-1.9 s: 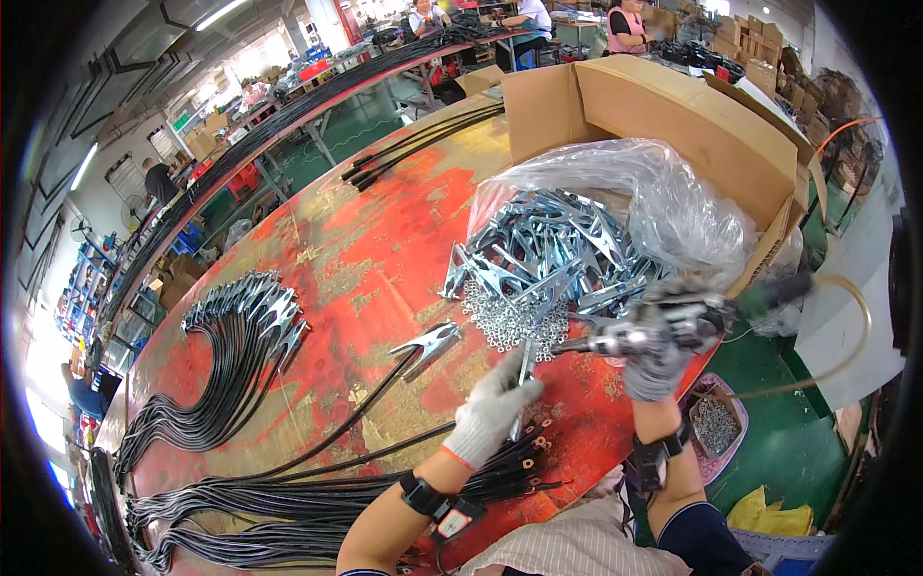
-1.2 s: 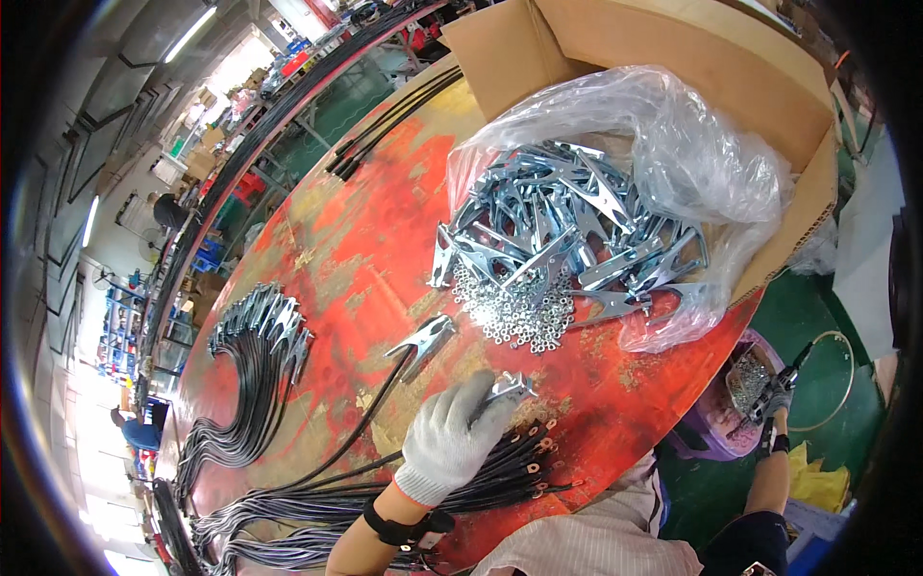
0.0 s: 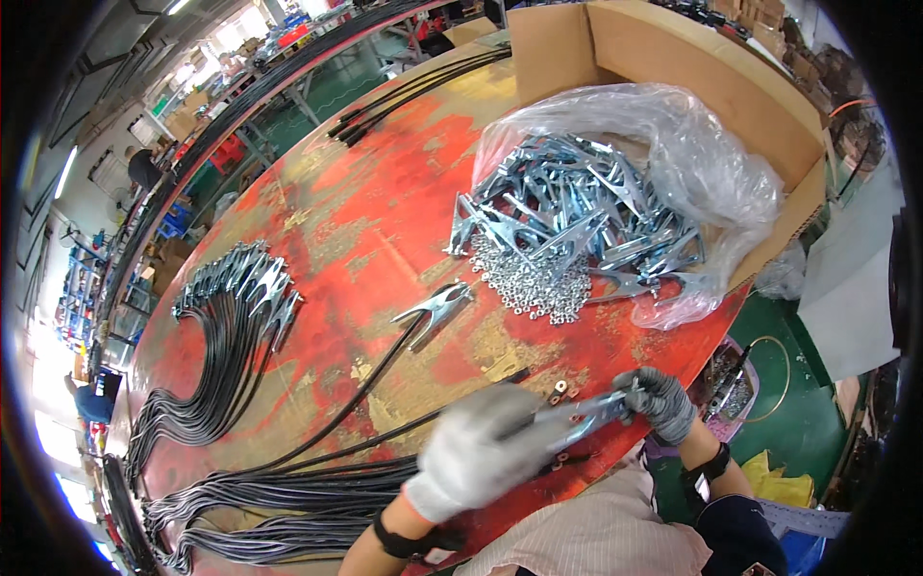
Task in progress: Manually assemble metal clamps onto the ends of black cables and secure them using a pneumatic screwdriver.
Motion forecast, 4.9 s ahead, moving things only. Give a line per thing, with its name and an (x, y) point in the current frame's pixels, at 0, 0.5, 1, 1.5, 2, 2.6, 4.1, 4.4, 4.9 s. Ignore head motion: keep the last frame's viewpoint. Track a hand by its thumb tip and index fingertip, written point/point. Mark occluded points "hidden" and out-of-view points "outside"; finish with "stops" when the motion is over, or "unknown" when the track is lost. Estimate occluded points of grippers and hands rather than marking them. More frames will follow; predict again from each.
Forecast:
silver metal spring clamp: (591, 415) (593, 410) (531, 427) (513, 469) (494, 447) (486, 446) (511, 383) stops
black cable with copper lug: (339, 454) (332, 465) (326, 466) (330, 460) (327, 460) (334, 463) (357, 433) stops
left hand: (549, 441)/(560, 422) (467, 429)/(471, 410) (456, 452)/(466, 430) (474, 474)/(480, 456) (456, 472)/(466, 448) (465, 465)/(462, 445) (498, 399)/(519, 372) stops
right hand: (623, 406)/(610, 382) (616, 418)/(616, 386) (568, 429)/(560, 411) (535, 460)/(514, 443) (532, 445)/(509, 419) (532, 414)/(508, 413) (545, 378)/(540, 367) (543, 382)/(543, 365) (534, 385)/(537, 364)

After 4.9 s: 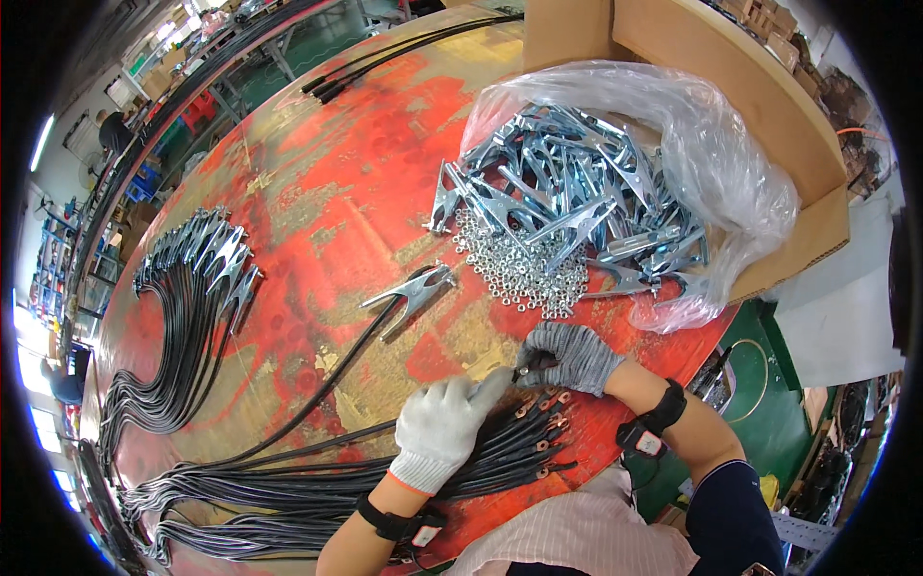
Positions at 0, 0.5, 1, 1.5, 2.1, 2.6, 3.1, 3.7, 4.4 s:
silver metal spring clamp: (493, 383) (490, 382) (490, 381) (491, 380) (489, 380) (488, 379) (486, 381) (451, 329) (429, 303)
black cable with copper lug: (320, 445) (319, 449) (316, 450) (317, 447) (314, 451) (316, 453) (316, 450) (288, 460) (294, 441)
left hand: (475, 402)/(502, 371) (473, 403)/(499, 371) (473, 404)/(496, 374) (470, 402)/(497, 371) (472, 401)/(497, 371) (473, 406)/(493, 374) (470, 407)/(490, 373) (454, 347)/(441, 328) (434, 406)/(418, 369)
right hand: (520, 386)/(522, 362) (522, 383)/(518, 363) (518, 385)/(511, 360) (529, 396)/(514, 365) (520, 379)/(514, 365) (516, 388)/(514, 363) (538, 400)/(531, 372) (548, 390)/(537, 365) (655, 239)/(651, 225)

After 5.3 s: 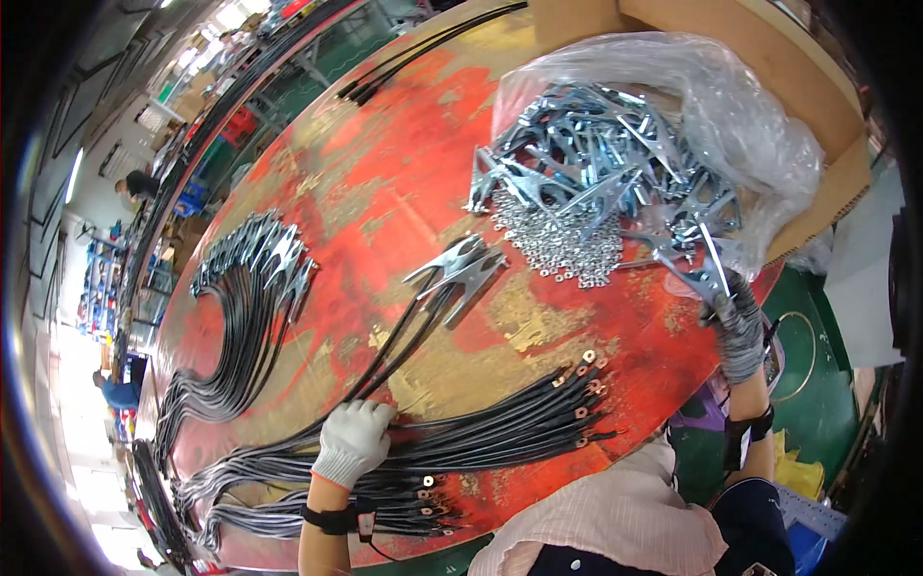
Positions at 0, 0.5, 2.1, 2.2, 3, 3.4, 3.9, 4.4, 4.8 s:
silver metal spring clamp: (701, 274) (659, 369) (554, 420) (553, 422) (519, 453) (517, 429) (512, 430) (530, 362) (535, 363)
black cable with copper lug: (389, 428) (367, 441) (371, 449) (371, 450) (364, 444) (357, 446) (357, 447) (362, 428) (375, 422)
left hand: (388, 432)/(392, 418) (492, 410)/(491, 400) (501, 438)/(515, 419) (502, 440)/(517, 421) (504, 460)/(515, 438) (485, 452)/(491, 427) (487, 451)/(492, 432) (527, 385)/(534, 346) (521, 378)/(543, 351)
right hand: (718, 293)/(711, 266) (698, 375)/(691, 330) (613, 410)/(597, 397) (610, 410)/(593, 399) (554, 439)/(534, 420) (561, 420)/(538, 396) (567, 389)/(536, 388) (554, 345)/(540, 342) (598, 306)/(594, 284)

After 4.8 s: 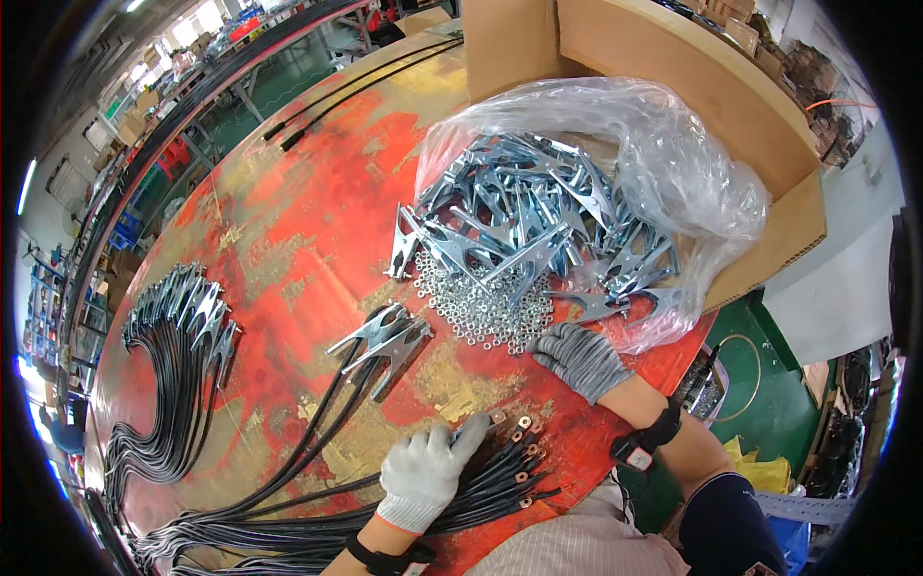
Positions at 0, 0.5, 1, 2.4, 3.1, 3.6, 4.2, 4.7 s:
silver metal spring clamp: (469, 429) (469, 431) (475, 426) (408, 347) (403, 357) stops
black cable with copper lug: (314, 495) (317, 495) (315, 498) (292, 490) (282, 490) stops
silver metal spring clamp: hidden hidden hidden hidden hidden hidden (627, 351) (657, 399)
black cable with copper lug: hidden hidden hidden hidden (288, 524) (288, 519) (316, 517) (316, 509)
left hand: (456, 447)/(476, 419) (462, 446)/(481, 418) (461, 445)/(481, 415) (417, 385)/(412, 347) (395, 495)/(392, 482) (292, 522)/(300, 509) (398, 500)/(391, 486) (419, 473)/(417, 452)
right hand: (531, 366)/(526, 344) (536, 375)/(539, 360) (510, 425)/(505, 407) (549, 427)/(545, 410) (676, 293)/(676, 278) unknown

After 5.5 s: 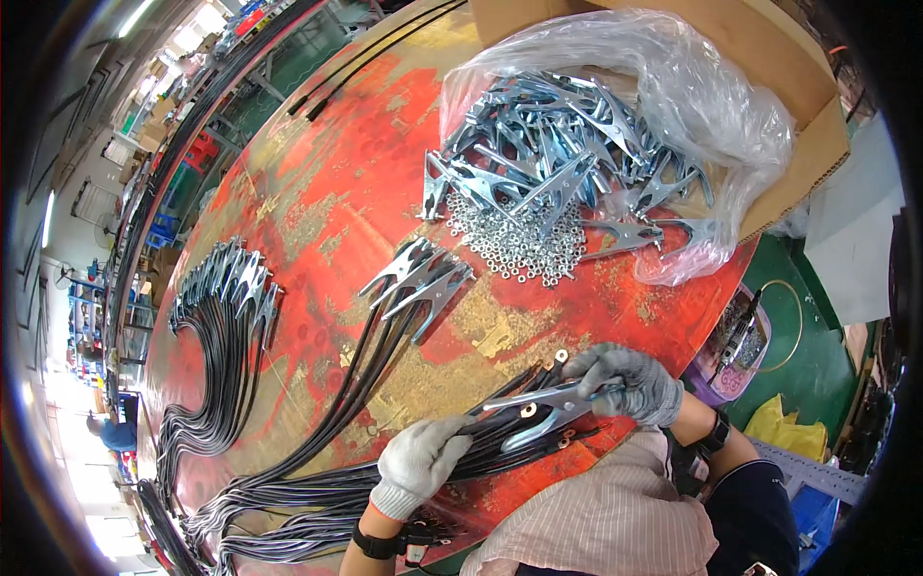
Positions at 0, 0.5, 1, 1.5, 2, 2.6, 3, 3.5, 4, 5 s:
silver metal spring clamp: (555, 408) (521, 425) (519, 437) (501, 453) (504, 462) (504, 475) (494, 460) (479, 443) (473, 447) (494, 363)
black cable with copper lug: (346, 469) (342, 471) (341, 472) (340, 468) (343, 469) (345, 471) (342, 470) (335, 468) (338, 469) (333, 453)
left hand: (461, 442)/(464, 423) (458, 446)/(466, 429) (452, 459)/(460, 443) (468, 460)/(463, 447) (478, 467)/(473, 455) (482, 480)/(479, 465) (479, 478)/(475, 458) (464, 465)/(457, 449) (463, 464)/(461, 444) (481, 386)/(497, 353)
right hand: (587, 412)/(577, 388) (583, 430)/(563, 415) (549, 430)/(524, 413) (528, 444)/(507, 428) (529, 455)/(511, 434) (519, 466)/(503, 447) (507, 464)/(490, 441) (516, 434)/(487, 408) (512, 396)/(485, 398) (514, 341)/(506, 343)

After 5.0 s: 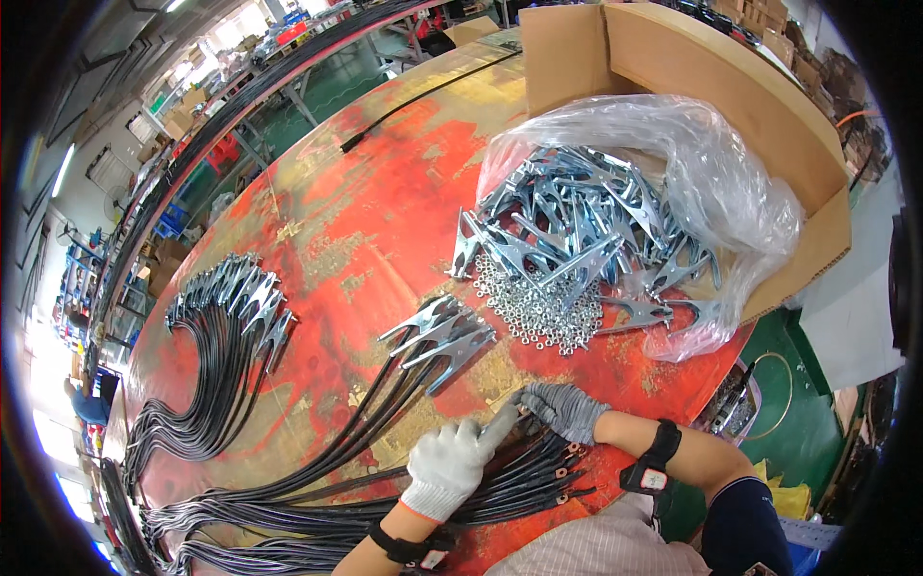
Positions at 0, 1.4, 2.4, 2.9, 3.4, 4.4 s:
silver metal spring clamp: (499, 418) (501, 423) (476, 386) (440, 340) (451, 368) (451, 368)
black cable with copper lug: (335, 487) (346, 480) (330, 481) (303, 486) (316, 477) (316, 477)
silver metal spring clamp: (637, 314) (637, 314) (637, 314) (629, 315) (681, 297) (645, 319)
left hand: (487, 439)/(507, 409) (490, 440)/(514, 413) (480, 407)/(486, 375) (460, 383)/(456, 340) (376, 485)/(371, 471) (459, 500)/(464, 476)
right hand: (522, 399)/(513, 400) (533, 418)/(531, 400) (561, 427)/(555, 418) (641, 335)/(634, 314) (704, 302)/(691, 297) (688, 335)/(665, 324)

